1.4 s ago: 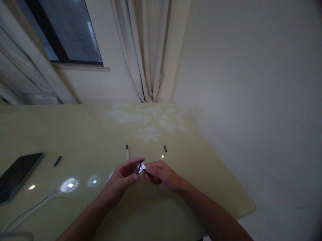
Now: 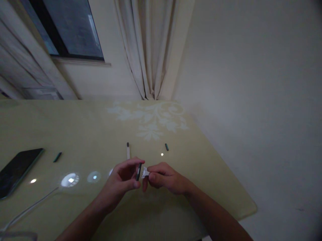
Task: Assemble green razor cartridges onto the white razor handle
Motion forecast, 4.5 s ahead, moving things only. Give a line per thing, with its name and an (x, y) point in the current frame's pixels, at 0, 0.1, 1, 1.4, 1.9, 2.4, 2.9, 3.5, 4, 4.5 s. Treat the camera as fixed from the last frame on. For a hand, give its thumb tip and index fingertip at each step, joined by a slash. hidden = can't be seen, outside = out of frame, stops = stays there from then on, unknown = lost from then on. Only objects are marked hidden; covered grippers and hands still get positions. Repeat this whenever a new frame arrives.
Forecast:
left hand: (141, 184)/(142, 163) (141, 185)/(142, 163) (143, 187)/(144, 165) stops
right hand: (149, 177)/(145, 191) (150, 175)/(147, 191) (149, 177)/(152, 190) (149, 177)/(152, 191) (149, 178)/(152, 192) (149, 178)/(151, 192) (150, 178)/(149, 191) (149, 178)/(146, 191) (148, 180)/(144, 192) (149, 181)/(143, 194)

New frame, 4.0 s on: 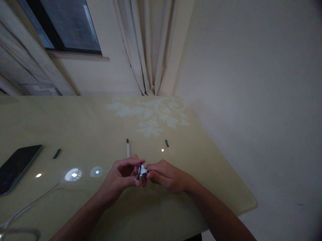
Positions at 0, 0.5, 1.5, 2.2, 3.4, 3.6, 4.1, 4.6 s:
white and black razor handle: (148, 172) (149, 173) (149, 162) (171, 147) (176, 146) stops
green razor cartridge: (139, 171) (139, 171) (140, 162) (161, 136) (172, 132) (172, 133) stops
white toothbrush with dark bristles: (128, 151) (128, 151) (128, 151) (128, 151) (132, 154) (134, 154) (153, 149) (190, 140)
left hand: (143, 184)/(143, 162) (144, 184)/(144, 163) (143, 169)/(142, 155) (135, 156)/(127, 164) (133, 154)/(127, 163) (135, 154)/(129, 163) (152, 147)/(145, 156) (168, 142)/(167, 146)
right hand: (148, 177)/(144, 188) (149, 178)/(143, 190) (146, 165)/(147, 172) (165, 140)/(159, 142) (173, 136)/(174, 140) (173, 137)/(175, 140) (172, 133)/(175, 137) (182, 125)/(177, 136)

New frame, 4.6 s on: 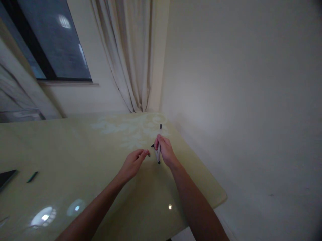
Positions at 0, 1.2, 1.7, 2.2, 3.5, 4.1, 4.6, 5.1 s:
green razor cartridge: (149, 154) (123, 174) (128, 176) (128, 182) (127, 184) (118, 174) stops
white toothbrush with dark bristles: (159, 144) (137, 166) (138, 169) (137, 171) (137, 168) (132, 167) stops
left hand: (148, 151)/(149, 156) (123, 177)/(119, 169) (126, 178)/(125, 172) (124, 179)/(127, 177) (127, 189)/(129, 172) (118, 176)/(115, 166) stops
right hand: (157, 133)/(155, 145) (124, 172)/(127, 178) (127, 176)/(131, 178) (125, 180)/(130, 181) (126, 174)/(129, 179) (129, 168)/(126, 171) (129, 168)/(125, 169) (129, 167)/(125, 167)

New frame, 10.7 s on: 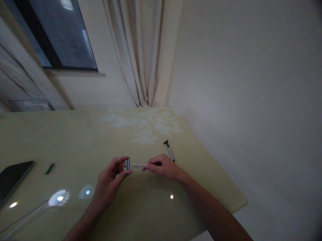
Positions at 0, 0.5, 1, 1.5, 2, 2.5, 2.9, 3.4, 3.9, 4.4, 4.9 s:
white toothbrush with dark bristles: (148, 165) (146, 167) (144, 169) (145, 164) (142, 170) (147, 164) (146, 166) (145, 166) (145, 167) (143, 171) (147, 165)

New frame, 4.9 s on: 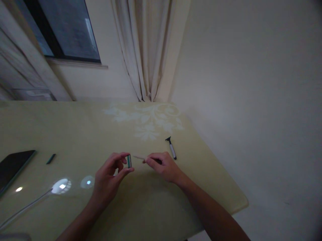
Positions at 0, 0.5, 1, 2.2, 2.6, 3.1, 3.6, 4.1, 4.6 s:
green razor cartridge: (129, 161) (130, 162) (131, 163) (138, 171) (137, 169) (133, 165) (132, 164) (130, 163) (132, 164)
white toothbrush with dark bristles: (148, 160) (147, 160) (143, 167) (152, 164) (153, 164) (148, 160) (147, 164) stops
left hand: (132, 165)/(129, 155) (131, 166)/(129, 156) (132, 166)/(131, 156) (141, 177)/(141, 160) (141, 174)/(140, 160) (136, 168)/(136, 156) (135, 168)/(136, 156) (133, 166)/(134, 155) (135, 167)/(136, 156)
right hand: (144, 162)/(141, 168) (144, 162)/(140, 168) (142, 165)/(140, 172) (138, 172)/(142, 173) (138, 171)/(142, 171) (144, 163)/(149, 170) (144, 164)/(148, 171) (144, 165)/(145, 170) (144, 166)/(142, 170)

